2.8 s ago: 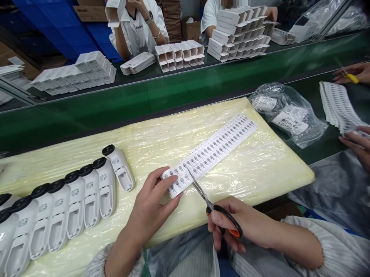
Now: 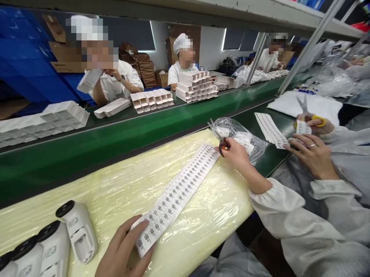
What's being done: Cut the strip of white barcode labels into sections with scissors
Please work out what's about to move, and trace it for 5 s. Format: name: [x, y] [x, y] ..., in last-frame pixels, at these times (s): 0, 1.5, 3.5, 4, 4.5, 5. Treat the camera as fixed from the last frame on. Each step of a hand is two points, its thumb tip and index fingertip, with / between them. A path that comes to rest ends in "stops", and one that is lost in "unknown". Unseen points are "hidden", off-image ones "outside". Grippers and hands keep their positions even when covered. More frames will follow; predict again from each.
black and orange scissors: [220, 138] [192, 251] [222, 139] [224, 250] [192, 253] [188, 252]
white barcode label strip: [179, 192] [183, 188] [182, 188] [184, 186] stops
right hand: [215, 148]/[224, 147] [178, 270]/outside [216, 145]/[220, 147] outside [184, 262]/outside [176, 270]/outside

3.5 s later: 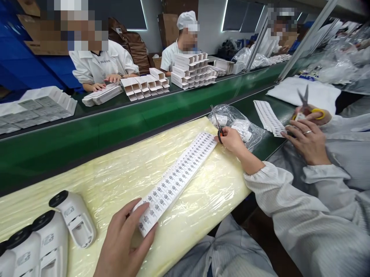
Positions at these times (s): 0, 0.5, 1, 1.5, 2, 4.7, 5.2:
black and orange scissors: [219, 128] [219, 231] [189, 235] [185, 235] [181, 231] [206, 161] [223, 127]
white barcode label strip: [178, 177] [180, 175] [181, 174] [180, 175] [180, 174] [165, 204] [177, 180]
right hand: [212, 134]/[216, 135] [210, 261]/[216, 276] [180, 245]/[194, 268] [173, 252]/[187, 265] [168, 249]/[185, 259] [192, 180]/[198, 170] [209, 136]/[219, 135]

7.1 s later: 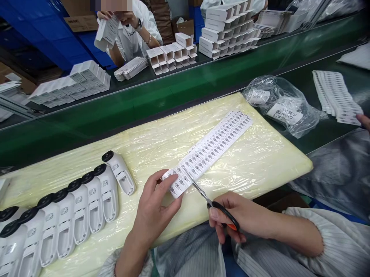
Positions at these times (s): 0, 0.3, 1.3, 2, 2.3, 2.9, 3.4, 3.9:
black and orange scissors: [213, 205] [213, 204] [206, 198] [222, 156] [266, 114] [255, 102] [230, 221] [213, 203]
white barcode label strip: [208, 150] [208, 150] [208, 150] [181, 186] [188, 161] [202, 151] [206, 149] [207, 151]
right hand: [202, 216]/[214, 229] [202, 216]/[214, 229] [196, 206]/[209, 215] [207, 173]/[213, 168] [243, 129]/[248, 130] [243, 109]/[251, 114] [232, 233]/[230, 259] [205, 208]/[212, 228]

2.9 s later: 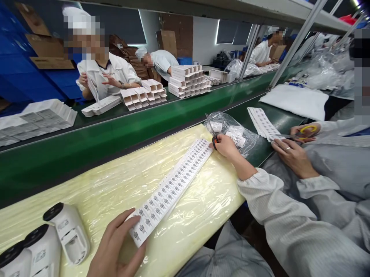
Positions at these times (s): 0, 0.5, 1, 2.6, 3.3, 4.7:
black and orange scissors: [213, 134] [202, 264] [183, 246] [176, 217] [220, 148] [185, 246]
white barcode label strip: [175, 185] [176, 183] [177, 184] [153, 239] [150, 205] [179, 182]
left hand: [137, 237]/[139, 219] [141, 237]/[139, 220] [141, 239]/[139, 222] [149, 252]/[149, 231] [91, 262]/[68, 240] [144, 237]/[146, 219]
right hand: [207, 140]/[213, 143] outside [172, 255]/outside [158, 256]/[171, 235] [206, 162]/[214, 159] [174, 253]/outside

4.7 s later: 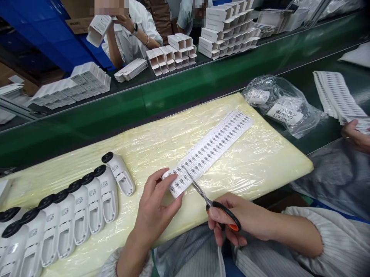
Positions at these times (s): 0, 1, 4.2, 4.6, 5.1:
black and orange scissors: [213, 205] [210, 202] [255, 100] [230, 222] [213, 207]
white barcode label strip: [208, 150] [208, 152] [201, 155] [208, 151] [208, 153]
left hand: [175, 188]/[176, 176] [174, 189]/[176, 177] [163, 191]/[167, 178] [168, 188]/[166, 176] [171, 190]/[171, 178]
right hand: [206, 209]/[214, 231] [199, 214]/[214, 222] [246, 113]/[256, 113] [232, 230]/[236, 265] [207, 206]/[212, 235]

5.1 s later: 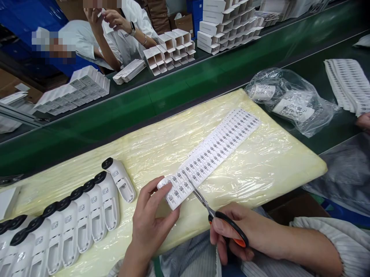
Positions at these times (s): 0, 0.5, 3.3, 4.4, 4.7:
black and orange scissors: [216, 217] [215, 213] [265, 103] [236, 124] [269, 189]
white barcode label strip: [209, 156] [209, 157] [200, 156] [202, 160] [210, 156]
right hand: [209, 219]/[216, 246] [204, 220]/[214, 241] [251, 115]/[264, 113] [238, 132]/[244, 127] [256, 195]/[241, 197]

